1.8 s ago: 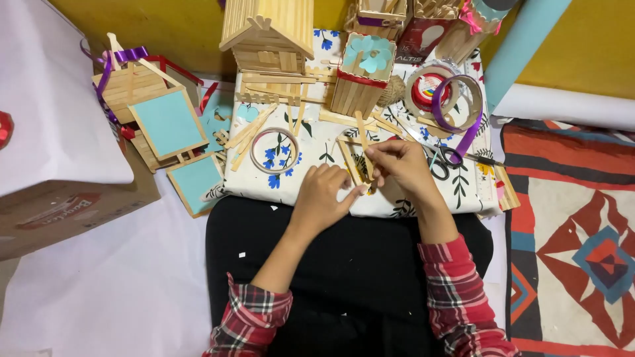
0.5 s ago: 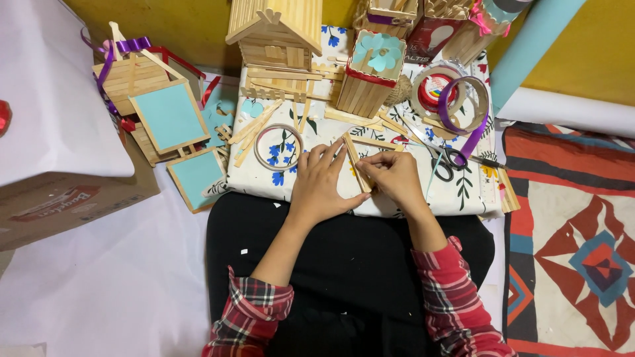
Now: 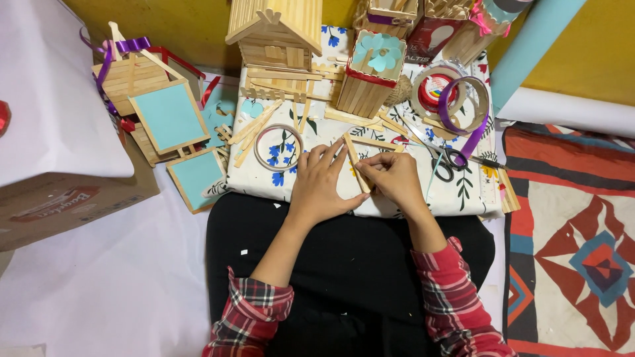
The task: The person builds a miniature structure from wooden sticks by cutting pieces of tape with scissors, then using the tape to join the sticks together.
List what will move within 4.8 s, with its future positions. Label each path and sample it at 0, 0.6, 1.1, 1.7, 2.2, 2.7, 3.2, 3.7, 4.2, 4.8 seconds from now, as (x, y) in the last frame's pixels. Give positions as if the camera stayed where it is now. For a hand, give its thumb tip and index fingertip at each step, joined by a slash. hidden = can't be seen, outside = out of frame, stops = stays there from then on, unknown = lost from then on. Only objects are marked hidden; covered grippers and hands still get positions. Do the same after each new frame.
wooden craft stick: (356, 163) (356, 164) (355, 163) (355, 163) (361, 158) (357, 158) (357, 148) (353, 155) (358, 149) (352, 147)
left hand: (369, 197)/(346, 148) (371, 197)/(347, 146) (372, 195)/(345, 138) (372, 196)/(341, 137) (373, 192)/(342, 145) (359, 182)/(350, 153) (350, 164)/(343, 151) (343, 166)/(343, 159) (352, 166)/(341, 165) (344, 167)/(348, 156)
right hand: (363, 169)/(364, 164) (363, 171)/(363, 163) (375, 179)/(374, 165) (386, 158)/(386, 149) (405, 159)/(408, 152) (385, 169)/(390, 161) (378, 170)/(380, 157) (382, 173)/(382, 160) (380, 165)/(383, 159) (387, 154)/(387, 146)

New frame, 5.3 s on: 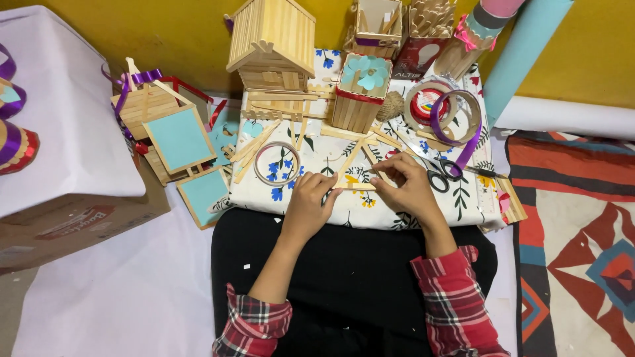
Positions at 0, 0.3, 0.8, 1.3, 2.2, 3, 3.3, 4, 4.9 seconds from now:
triangular wooden stick frame: (359, 172) (360, 172) (361, 172) (361, 173) (372, 178) stops
left hand: (342, 189)/(339, 179) (344, 188)/(335, 181) (347, 192)/(338, 181) (357, 182)/(344, 154) (308, 162)/(323, 150) (314, 160)/(325, 151) (315, 159)/(327, 152) stops
right hand: (371, 181)/(374, 167) (378, 176)/(379, 161) (379, 176)/(378, 165) (379, 174)/(379, 166) (452, 16)/(457, 0) (436, 18)/(438, 22) (443, 28)/(438, 29) (438, 31)/(441, 28) (461, 19)/(455, 13)

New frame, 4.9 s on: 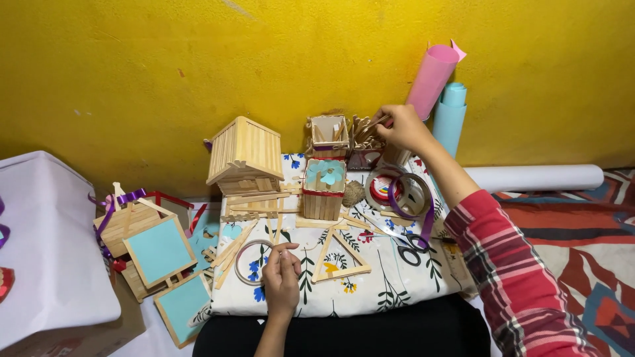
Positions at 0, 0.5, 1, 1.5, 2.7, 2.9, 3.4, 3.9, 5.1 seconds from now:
bunch of wooden craft sticks: hidden hidden hidden (364, 128) (367, 126) (366, 125) (370, 115) (366, 127) (370, 116)
left hand: (285, 252)/(298, 245) (285, 252)/(299, 248) (286, 252)/(300, 248) (286, 252)/(301, 249) (292, 252)/(304, 253) (292, 252)/(304, 253) (292, 252)/(304, 252) (360, 197)/(362, 193) (374, 171)/(368, 138)
right hand: (381, 127)/(376, 123) (365, 153)/(362, 119) (360, 144)/(358, 136) (376, 128)/(365, 121) (366, 123)/(364, 114) (363, 122)/(362, 111) (372, 108)/(371, 100) (367, 131)/(365, 120) (369, 117)/(365, 105)

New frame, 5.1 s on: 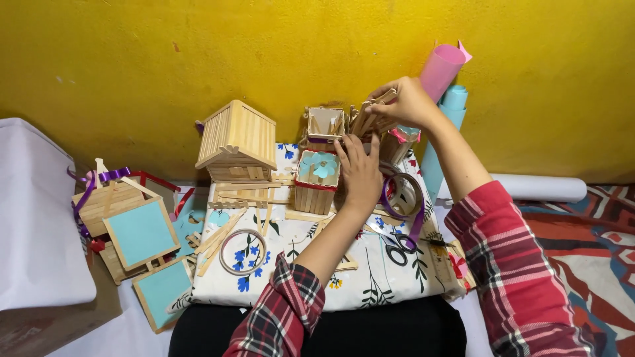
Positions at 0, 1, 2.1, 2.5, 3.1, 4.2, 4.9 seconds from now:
bunch of wooden craft sticks: (373, 112) (400, 76) (308, 222) (266, 251) (257, 244) (265, 230) (263, 233)
left hand: (372, 168)/(369, 135) (376, 141)/(373, 139) (305, 198)/(318, 197) (262, 222)/(266, 218) (270, 219)/(267, 216) (275, 245)/(266, 227) (280, 259)/(280, 235)
right hand: (372, 113)/(369, 101) (405, 72)/(405, 59) (344, 229)/(342, 223) (302, 254)/(297, 245) (285, 259)/(282, 255) (279, 259)/(281, 251) (289, 259)/(283, 250)

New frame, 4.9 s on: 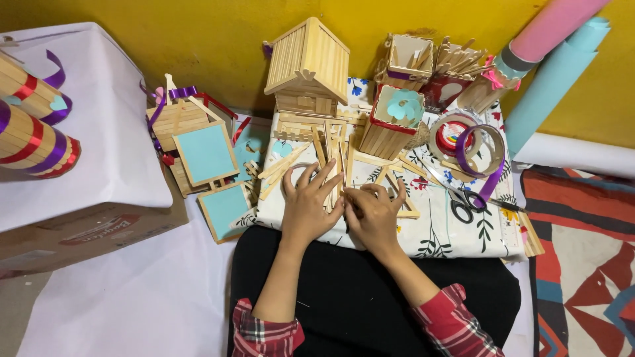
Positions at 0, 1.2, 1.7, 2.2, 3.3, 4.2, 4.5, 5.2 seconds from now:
wooden craft stick: hidden (352, 178) (347, 184) (351, 187) (402, 192) (366, 203) stops
left hand: (341, 201)/(343, 176) (345, 193)/(340, 179) (348, 201)/(344, 197) (351, 200)/(348, 197) (317, 169)/(320, 166) (366, 195)/(364, 197) (365, 195)/(362, 201) (369, 198)/(362, 204)
right hand: (349, 202)/(345, 192) (362, 208)/(358, 207) (350, 198)/(347, 190) (354, 199)/(352, 187) (406, 189)/(401, 187) (374, 223)/(378, 224) (370, 221)/(374, 223) (377, 215)/(377, 214)

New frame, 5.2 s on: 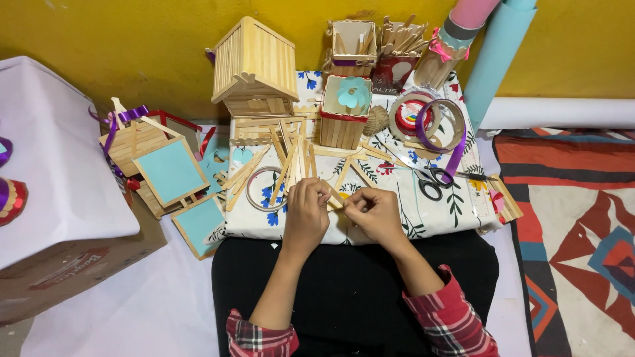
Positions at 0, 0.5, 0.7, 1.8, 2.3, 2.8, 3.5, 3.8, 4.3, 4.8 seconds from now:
wooden craft stick: (335, 196) (385, 179) (388, 176) (374, 178) stops
thin white tape roll: (267, 188) (267, 188) (267, 188) (266, 186) (267, 184) (255, 189) (292, 169) (338, 170) (342, 167) (329, 173)
left hand: (331, 191)/(326, 198) (301, 183)/(309, 186) (282, 176)/(276, 188) (240, 169)/(255, 183) (275, 197)/(279, 182) (263, 203)/(260, 198) (296, 190)/(299, 183) (349, 192)/(348, 184) (347, 192)/(345, 177) (332, 185)/(329, 173)
right hand: (346, 206)/(346, 205) (386, 181)/(384, 180) (391, 178)/(389, 173) (389, 180)/(387, 178) (390, 182)/(390, 182) (390, 178)/(391, 178) (385, 167)/(383, 162) (355, 182)/(354, 166) (350, 183)/(348, 182) (415, 174)/(413, 165)

